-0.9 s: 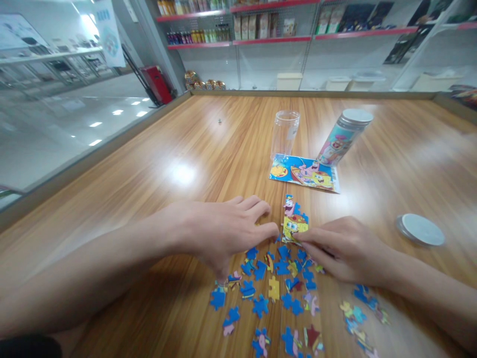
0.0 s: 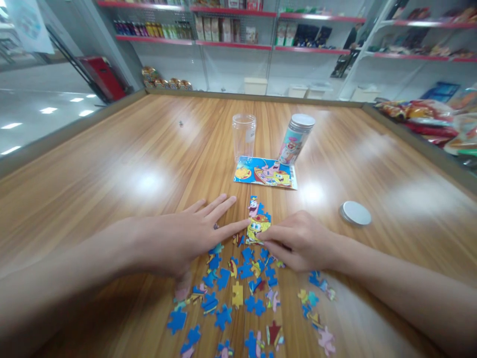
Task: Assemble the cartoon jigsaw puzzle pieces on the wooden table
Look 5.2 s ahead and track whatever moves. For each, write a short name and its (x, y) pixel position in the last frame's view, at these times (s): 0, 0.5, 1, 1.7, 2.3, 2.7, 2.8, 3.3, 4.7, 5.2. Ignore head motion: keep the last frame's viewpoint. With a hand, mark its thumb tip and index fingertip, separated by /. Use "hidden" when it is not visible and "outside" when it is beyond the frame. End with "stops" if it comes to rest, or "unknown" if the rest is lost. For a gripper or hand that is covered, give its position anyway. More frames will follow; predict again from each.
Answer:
small pink puzzle piece: hidden hidden hidden (211, 227) (216, 225) (223, 214) (224, 216) (232, 212) (244, 217) (245, 217)
left hand: (184, 278)/(249, 221) (185, 275)/(249, 220) (217, 267)/(252, 209) (234, 199)/(238, 200) (211, 229)/(213, 223) (224, 208)/(221, 203) (225, 216)/(220, 207) (233, 208)/(235, 209) (241, 220)/(250, 218) (242, 220)/(250, 218)
right hand: (268, 246)/(260, 243) (272, 227)/(268, 232) (297, 238)/(295, 233) (291, 239)/(305, 224) (290, 240)/(305, 223) (290, 240)/(304, 224) (290, 240)/(304, 224) (285, 234)/(302, 222) (282, 235)/(301, 224) (278, 220)/(299, 219)

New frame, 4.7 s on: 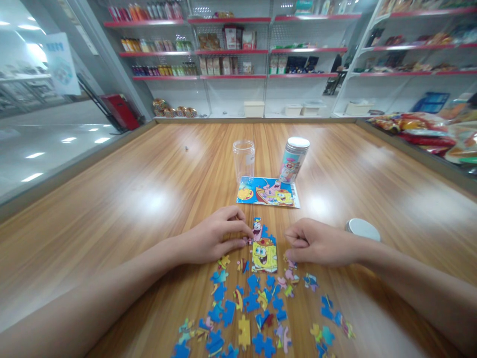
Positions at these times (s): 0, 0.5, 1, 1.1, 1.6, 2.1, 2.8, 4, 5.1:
small pink puzzle piece: (248, 240) (250, 240) (246, 238) (245, 238) (244, 236) (245, 235) (246, 233) (248, 243) (240, 233)
left hand: (246, 244)/(255, 240) (246, 244)/(254, 240) (247, 246)/(246, 238) (247, 246)/(244, 237) (245, 238)/(246, 230) (246, 241)/(247, 232) (246, 239)/(248, 229) (248, 250)/(248, 239) (241, 235)/(244, 230)
right hand: (289, 258)/(307, 245) (283, 241)/(305, 240) (279, 246)/(271, 242) (279, 246)/(271, 243) (276, 248)/(272, 244) (276, 248)/(269, 242) (274, 253)/(258, 242) (273, 249)/(259, 242) (274, 247)/(259, 242)

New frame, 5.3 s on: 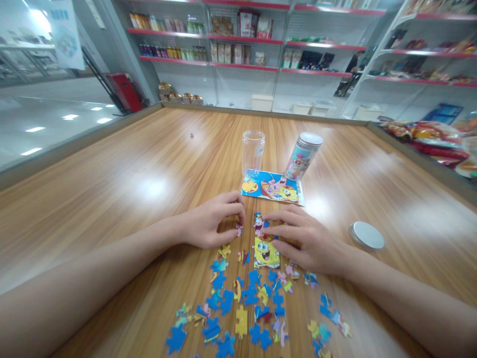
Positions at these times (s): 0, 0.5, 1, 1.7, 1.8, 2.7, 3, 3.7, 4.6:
left hand: (239, 233)/(244, 227) (242, 254)/(255, 223) (243, 256)/(257, 226) (241, 249)/(254, 227) (241, 250)/(254, 228) (241, 253)/(255, 228) (241, 252)/(256, 228) (240, 253)/(255, 228) (240, 252)/(257, 225)
right hand: (277, 241)/(262, 233) (282, 250)/(267, 246) (284, 280)/(267, 283) (287, 266)/(281, 274) (286, 266)/(280, 274) (291, 260)/(281, 264) (284, 304)/(294, 301) (291, 334)/(291, 317) (292, 327)/(300, 321)

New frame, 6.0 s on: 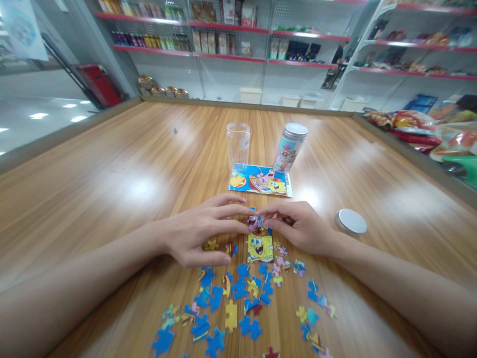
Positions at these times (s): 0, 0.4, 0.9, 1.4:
pink and purple puzzle piece: (256, 220) (252, 220) (244, 231) (244, 232)
left hand: (226, 262)/(253, 234) (231, 264)/(257, 234) (227, 250)/(251, 237) (242, 235)/(243, 228)
right hand: (266, 223)/(258, 217) (266, 231)/(255, 222) stops

